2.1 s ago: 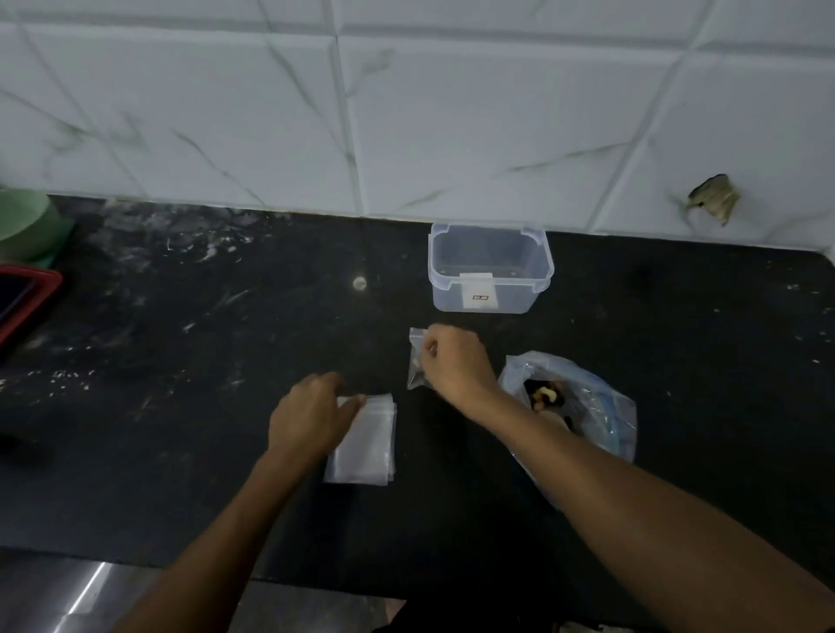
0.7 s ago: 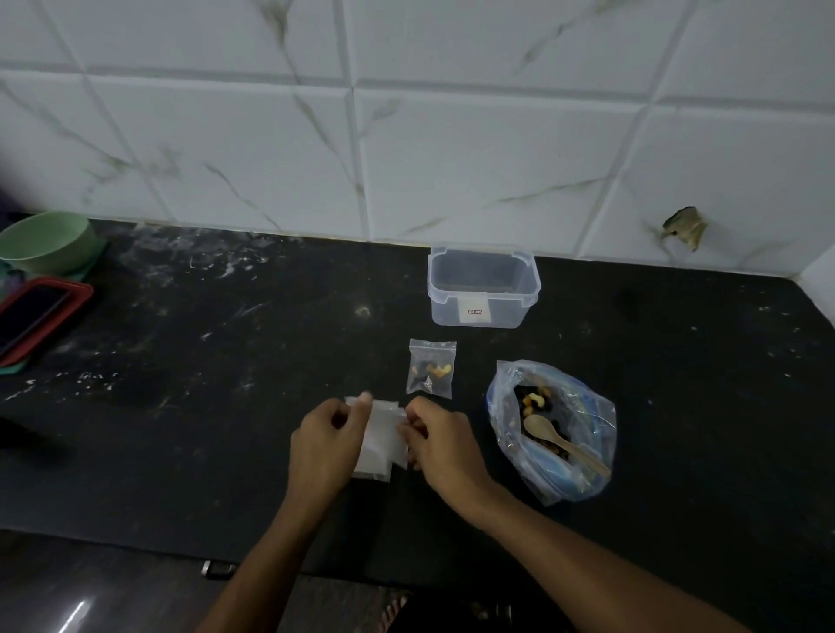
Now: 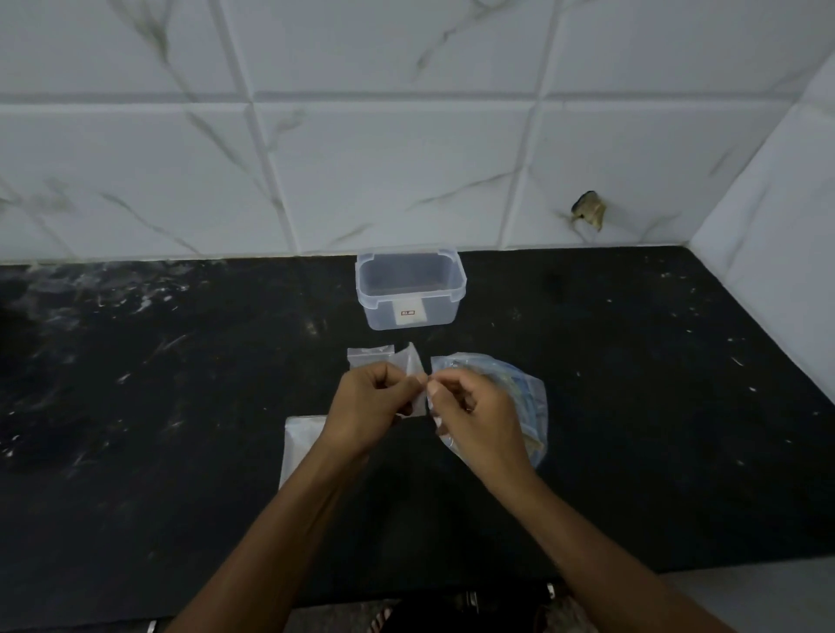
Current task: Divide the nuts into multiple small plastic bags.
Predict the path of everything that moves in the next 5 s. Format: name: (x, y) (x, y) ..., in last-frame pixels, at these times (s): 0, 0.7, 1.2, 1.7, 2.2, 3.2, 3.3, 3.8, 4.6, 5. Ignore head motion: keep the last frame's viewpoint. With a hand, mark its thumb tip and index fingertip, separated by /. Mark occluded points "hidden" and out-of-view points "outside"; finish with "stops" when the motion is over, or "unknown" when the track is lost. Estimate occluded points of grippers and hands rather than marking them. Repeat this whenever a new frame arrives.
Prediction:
small clear zip bag: (408, 381) (435, 407) (446, 417) (443, 402) (449, 402) (452, 389) (446, 387) (424, 410) (451, 432) (451, 416)
small wooden spoon: hidden hidden hidden hidden hidden hidden hidden (497, 428) (511, 399) (495, 396)
left hand: (419, 375)/(416, 393) (439, 375)/(448, 397) (439, 395)/(436, 410) (432, 395)/(428, 399) (477, 453)/(448, 350) (484, 416)/(465, 361) (478, 407)/(462, 363) (456, 434)/(435, 386) (484, 463)/(462, 397) (482, 440)/(456, 384)
right hand: (431, 387)/(426, 380) (438, 387)/(436, 397) (458, 394)/(455, 397) (463, 386)/(459, 400) (462, 373)/(458, 380) (439, 396)/(431, 410) (443, 384)/(430, 394) (514, 428)/(518, 418) (522, 408)/(525, 394) (505, 417)/(503, 407)

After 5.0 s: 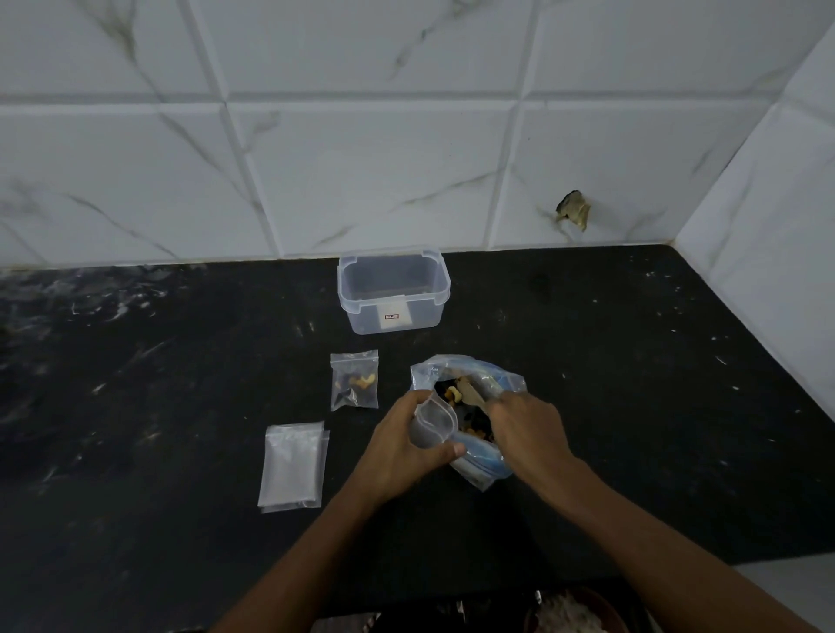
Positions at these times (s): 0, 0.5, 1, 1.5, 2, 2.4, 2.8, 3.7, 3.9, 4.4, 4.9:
small wooden spoon: (480, 401) (475, 412) (475, 413) (491, 390) (458, 409) (479, 381) (487, 415) (498, 413) (495, 397) (451, 406) (499, 401)
left hand: (464, 449)/(439, 391) (468, 443)/(445, 390) (464, 445)/(451, 399) (465, 432)/(433, 384) (468, 429)/(434, 389) (457, 423)/(427, 388) (459, 440)/(441, 406) (458, 436)/(432, 395) (458, 433)/(429, 388) (463, 430)/(432, 387) (457, 432)/(433, 401)
right hand: (489, 423)/(488, 413) (486, 430)/(484, 421) (490, 413)/(483, 428) (526, 397)/(512, 399) (489, 455)/(477, 440) (513, 393)/(501, 378) (509, 416)/(500, 424) (532, 415)/(519, 414) (537, 399)/(521, 398) (480, 449)/(468, 430) (516, 403)/(513, 417)

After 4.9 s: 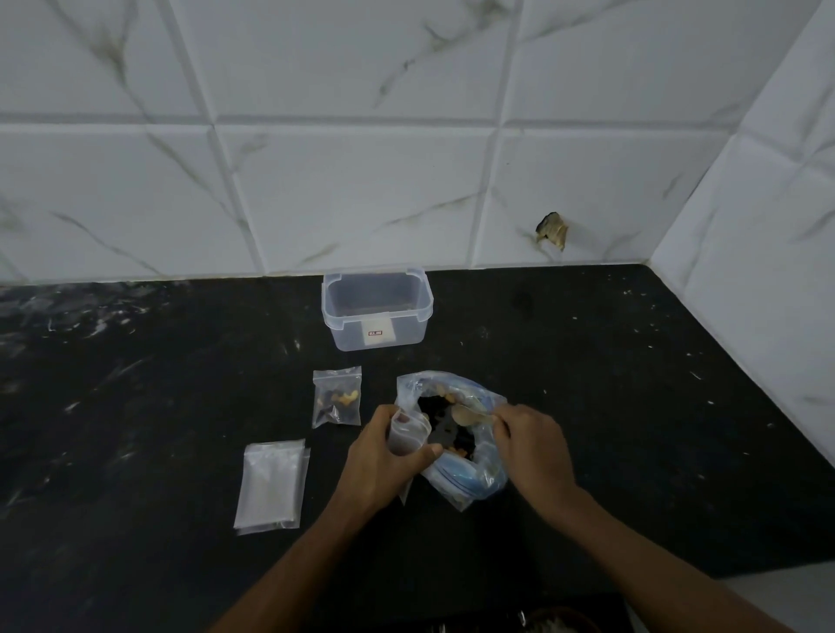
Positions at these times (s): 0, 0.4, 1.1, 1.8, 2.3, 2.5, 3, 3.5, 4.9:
small clear zip bag: (408, 437) (413, 432) (407, 425) (406, 419) (393, 412) (387, 408) (390, 399) (383, 410) (356, 437)
small wooden spoon: (480, 416) (456, 421) (476, 409) (423, 416) (480, 426) (476, 434) hidden hidden hidden
left hand: (437, 448)/(414, 416) (442, 443)/(423, 417) (438, 437)/(414, 402) (439, 433)/(413, 400) (426, 419)/(400, 393) (421, 415)/(392, 388) (410, 410)/(376, 379) (359, 398)/(372, 393) (349, 416)/(354, 417)
right hand: (497, 418)/(494, 432) (475, 421)/(469, 441) (511, 420)/(498, 417) (456, 464)/(446, 442) (509, 426)/(501, 432) (502, 446)/(498, 452) (383, 418)/(394, 412) (405, 394)/(395, 397) (363, 417)/(357, 417)

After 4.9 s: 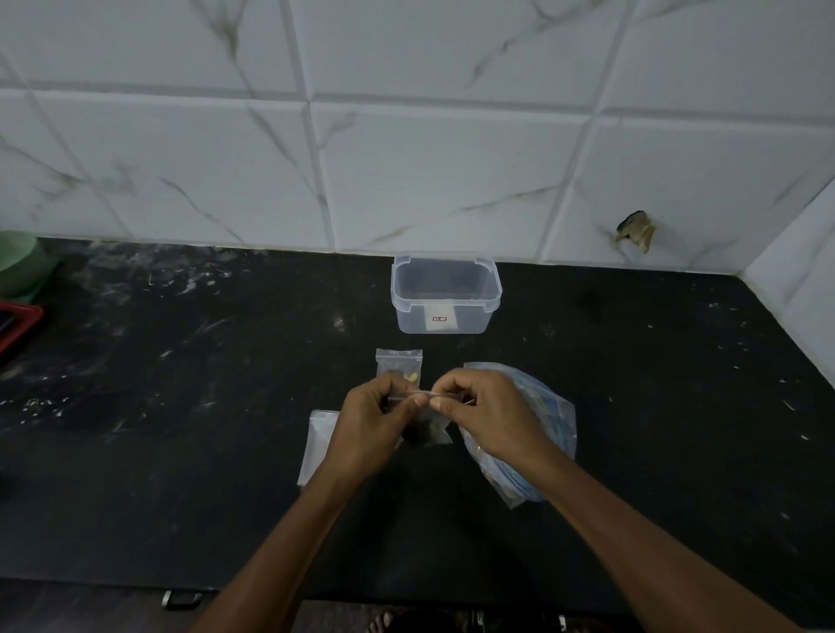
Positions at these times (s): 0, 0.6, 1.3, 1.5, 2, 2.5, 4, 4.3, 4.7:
small clear zip bag: (425, 418) (421, 413) (400, 398) stops
small clear zip bag: (318, 444) (318, 444) (318, 444) (318, 444) (332, 441) (322, 445) (486, 412) (501, 408) (504, 409)
left hand: (418, 397)/(424, 398) (399, 398)/(404, 401) (379, 369)/(385, 373) (376, 364)/(383, 368) (322, 438)/(313, 444) (309, 443)/(309, 447) (460, 406)/(466, 417) (469, 404)/(469, 410) (512, 436)/(489, 362)
right hand: (431, 399)/(426, 399) (439, 396)/(439, 399) (430, 383)/(425, 378) (426, 383)/(423, 372) (376, 423)/(379, 430) (349, 461)/(349, 471) (477, 411)/(472, 419) (503, 399)/(500, 395) (493, 393)/(497, 390)

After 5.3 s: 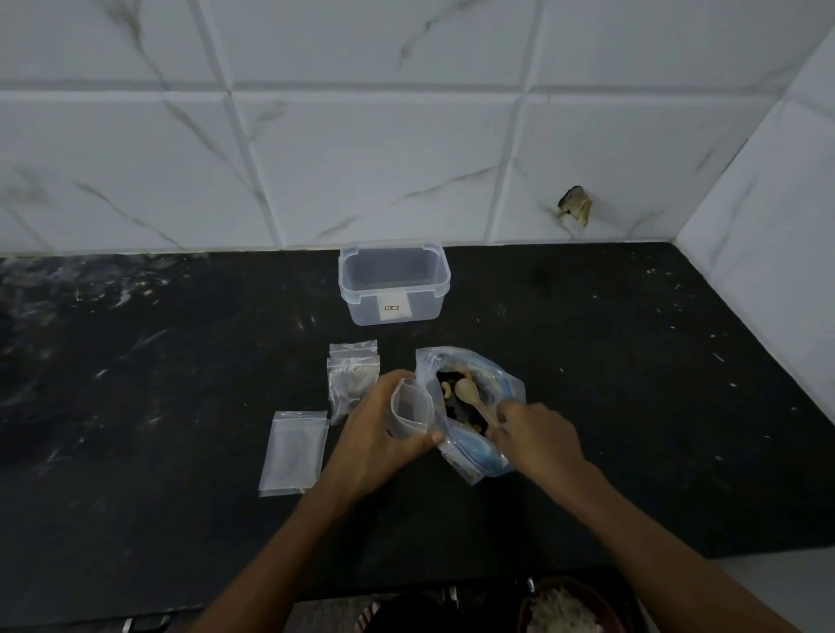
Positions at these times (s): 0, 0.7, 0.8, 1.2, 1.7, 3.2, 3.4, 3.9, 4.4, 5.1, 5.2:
small clear zip bag: (411, 410) (434, 418) (435, 418) (429, 414) (427, 397) (431, 422) (427, 421) (426, 395) (427, 392) (423, 413) (423, 412)
small wooden spoon: (481, 409) (476, 410) (478, 412) (477, 404) (493, 382) (471, 412) (475, 406) (492, 371) (451, 379) (484, 393) (471, 399)
left hand: (441, 435)/(418, 373) (463, 445)/(446, 386) (465, 445)/(447, 386) (461, 439)/(439, 386) (454, 417)/(421, 366) (456, 436)/(437, 403) (451, 434)/(434, 400) (451, 414)/(424, 367) (452, 407)/(429, 367) (446, 422)/(425, 389) (446, 421)/(426, 390)
right hand: (490, 424)/(496, 421) (497, 417)/(495, 428) (499, 414)/(495, 427) (502, 409)/(493, 420) (536, 388)/(522, 393) (489, 412)/(481, 422) (506, 408)/(495, 417) (536, 379)/(520, 380) (493, 419)/(482, 410) (502, 394)/(500, 405) (489, 400)/(486, 413)

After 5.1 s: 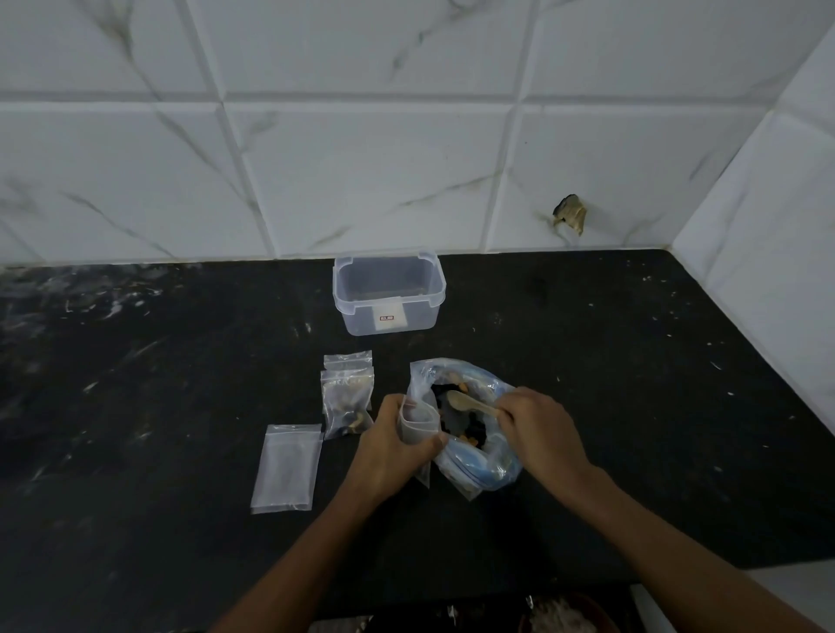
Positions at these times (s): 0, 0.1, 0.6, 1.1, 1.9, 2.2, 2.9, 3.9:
small clear zip bag: (419, 427) (419, 426) (419, 424) (422, 408) (416, 405) (411, 412) (392, 415) (353, 434)
small wooden spoon: (480, 406) (467, 413) (474, 418) (485, 385) (465, 375) (489, 424) hidden (474, 417)
left hand: (442, 436)/(421, 402) (442, 435)/(421, 403) (441, 436)/(422, 402) (448, 423)/(417, 379) (444, 419)/(416, 381) (440, 424)/(410, 388) (390, 418)/(388, 395) (337, 416)/(342, 419)
right hand: (499, 406)/(497, 418) (485, 413)/(483, 426) (503, 420)/(493, 428) (527, 392)/(511, 393) (508, 398)/(500, 394) (515, 440)/(512, 450) (410, 401)/(405, 409) (355, 412)/(356, 420)

